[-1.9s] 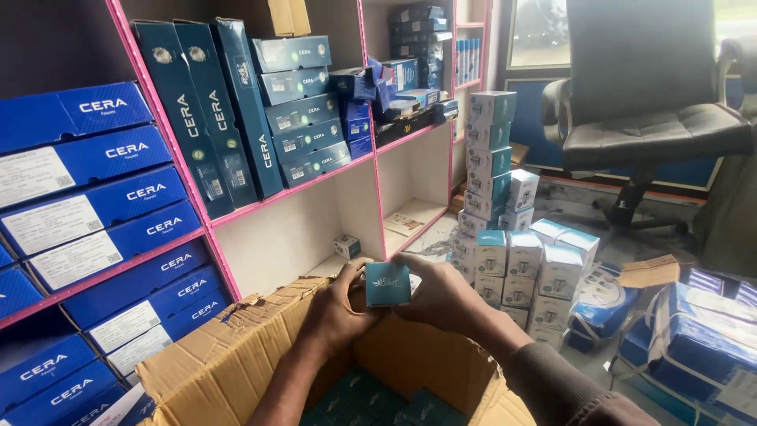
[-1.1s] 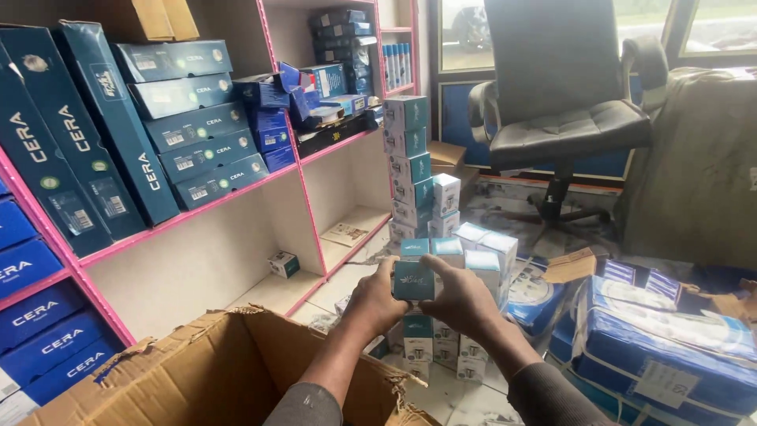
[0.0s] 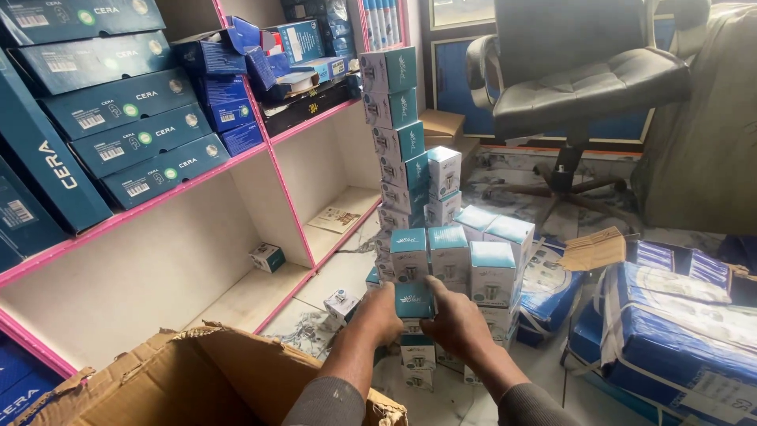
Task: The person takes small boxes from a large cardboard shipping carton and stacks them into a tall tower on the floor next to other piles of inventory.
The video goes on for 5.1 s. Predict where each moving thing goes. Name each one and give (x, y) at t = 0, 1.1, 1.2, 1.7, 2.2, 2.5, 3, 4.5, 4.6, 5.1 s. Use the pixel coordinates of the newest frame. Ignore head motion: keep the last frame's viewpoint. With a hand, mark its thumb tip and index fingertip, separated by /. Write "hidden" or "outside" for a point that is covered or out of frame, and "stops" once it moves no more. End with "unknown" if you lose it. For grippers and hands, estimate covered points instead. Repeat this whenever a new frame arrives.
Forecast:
left hand: (401, 330)/(397, 299) (395, 333)/(404, 314) (394, 333)/(402, 313) (397, 335)/(402, 315) (411, 325)/(408, 289) (405, 329)/(406, 287) (275, 355)/(283, 299) outside outside outside
right hand: (429, 324)/(426, 277) (432, 318)/(421, 301) (435, 319)/(421, 304) (432, 325)/(424, 315) (432, 331)/(426, 294) (416, 329)/(409, 282) (294, 349)/(285, 287) outside outside outside

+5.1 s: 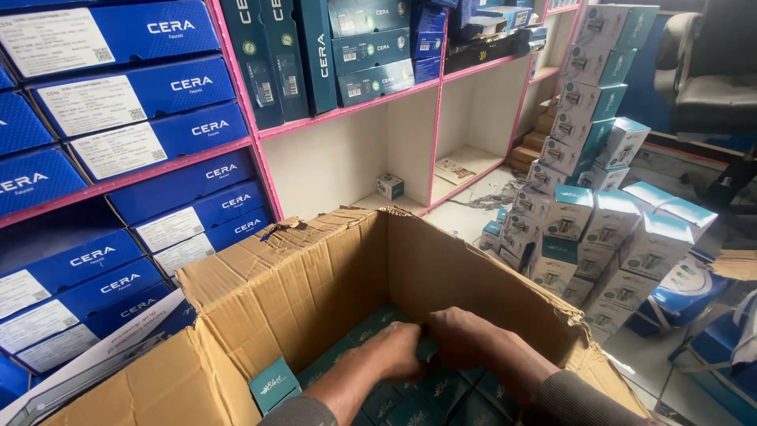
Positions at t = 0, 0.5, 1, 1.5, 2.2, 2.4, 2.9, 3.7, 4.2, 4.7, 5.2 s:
small teal and white box: hidden hidden (442, 384) (434, 375) (417, 347) (413, 330) (412, 277) (529, 201) (608, 243) (629, 295) (600, 327)
left hand: (432, 368)/(428, 343) (433, 407)/(428, 391) (439, 407)/(420, 398) (427, 404)/(412, 385) (412, 371)/(403, 320) (403, 348)/(393, 318) (409, 299)/(400, 263) (516, 230)/(517, 170) (592, 266)/(599, 218) (606, 305)/(609, 271) (584, 337)/(585, 310)
right hand: (432, 364)/(427, 341) (456, 393)/(456, 385) (457, 394)/(433, 375) (452, 383)/(427, 367) (437, 363)/(419, 329) (433, 343)/(414, 314) (418, 299)/(417, 264) (542, 231)/(542, 164) (621, 275)/(622, 216) (637, 320)/(633, 274) (615, 346)/(604, 311)

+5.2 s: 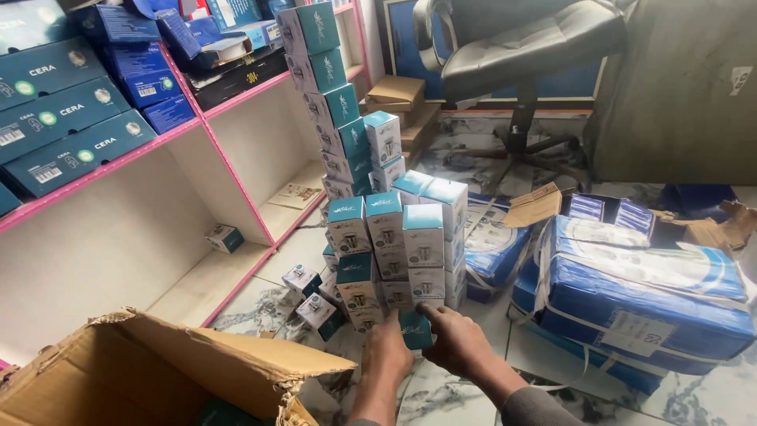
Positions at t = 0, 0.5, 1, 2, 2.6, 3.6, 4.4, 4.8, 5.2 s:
small teal and white box: (414, 330) (398, 342) (390, 339) (395, 323) hidden hidden hidden hidden hidden
left hand: (400, 349)/(399, 316) (390, 343)/(392, 319) (378, 331)/(380, 330) (401, 349)/(402, 335) (444, 289)/(437, 277) (155, 281)/(171, 259) (91, 392)/(106, 372) outside/(110, 425) outside/(126, 422)
right hand: (429, 344)/(414, 310) (414, 361)/(406, 323) (410, 345)/(405, 337) (413, 353)/(403, 338) (444, 305)/(442, 278) (156, 308)/(144, 264) (88, 412)/(78, 388) outside outside

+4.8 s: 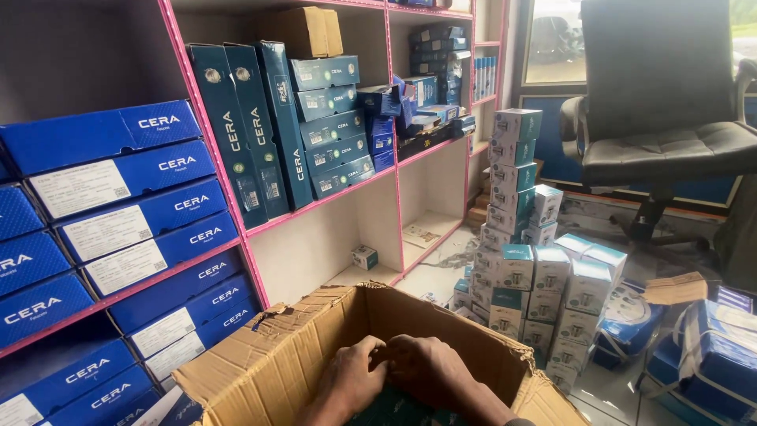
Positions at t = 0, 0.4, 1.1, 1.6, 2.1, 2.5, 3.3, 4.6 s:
left hand: (388, 362)/(388, 353) (389, 366)/(389, 356) (402, 359)/(402, 345) (416, 356)/(412, 341) (412, 356)/(405, 353) (413, 367)/(408, 359) (436, 417)/(434, 404) outside/(438, 424)
right hand: (395, 374)/(388, 359) (394, 372)/(394, 362) (409, 361)/(399, 348) (419, 364)/(414, 357) (414, 366)/(415, 358) (418, 373)/(416, 368) (441, 424)/(435, 405) outside/(454, 425)

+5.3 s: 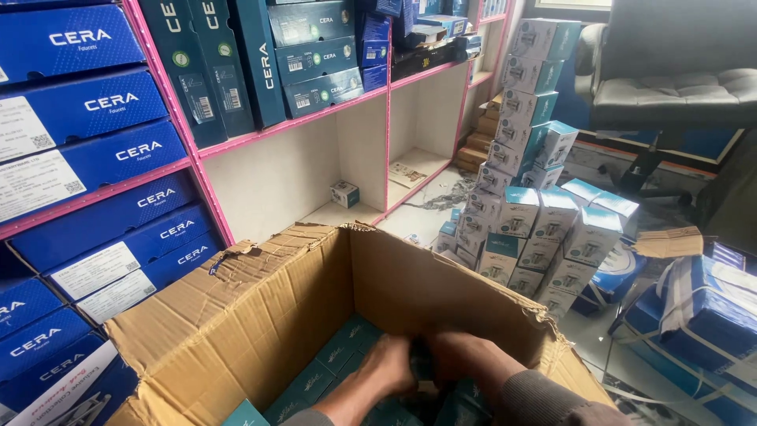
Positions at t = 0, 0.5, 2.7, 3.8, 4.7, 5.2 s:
small teal and white box: (422, 361) (410, 339) (400, 384) (549, 229) (573, 286) (543, 288)
left hand: (405, 385)/(416, 350) (411, 364)/(396, 345) (407, 415)/(402, 367) (536, 260)/(531, 198) (558, 304)/(556, 273) (527, 299)/(531, 274)
right hand: (443, 391)/(424, 350) (423, 360)/(417, 329) unknown

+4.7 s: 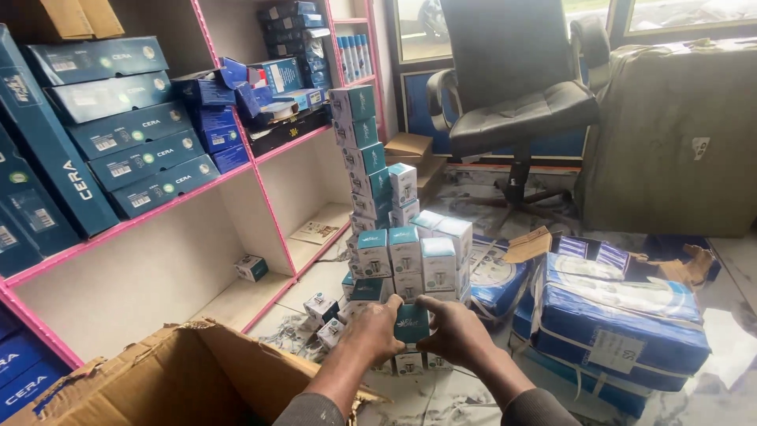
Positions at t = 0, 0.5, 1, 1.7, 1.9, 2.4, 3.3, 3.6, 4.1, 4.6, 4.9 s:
small teal and white box: (410, 324) (406, 329) (407, 329) (405, 330) (405, 326) (405, 325) (398, 339) stops
left hand: (401, 346)/(398, 314) (388, 345)/(396, 317) (388, 346)/(398, 331) (389, 346)/(394, 339) (387, 349)/(397, 341) (389, 351)/(394, 349) (365, 313)/(377, 288) (315, 311)/(323, 277) (191, 383)/(203, 342) outside outside
right hand: (419, 347)/(412, 307) (421, 346)/(409, 310) (417, 339)/(408, 315) (423, 347)/(412, 336) (414, 356)/(408, 356) (405, 358)/(395, 346) (374, 311)/(376, 280) (316, 309)/(318, 272) (177, 384)/(182, 332) outside outside

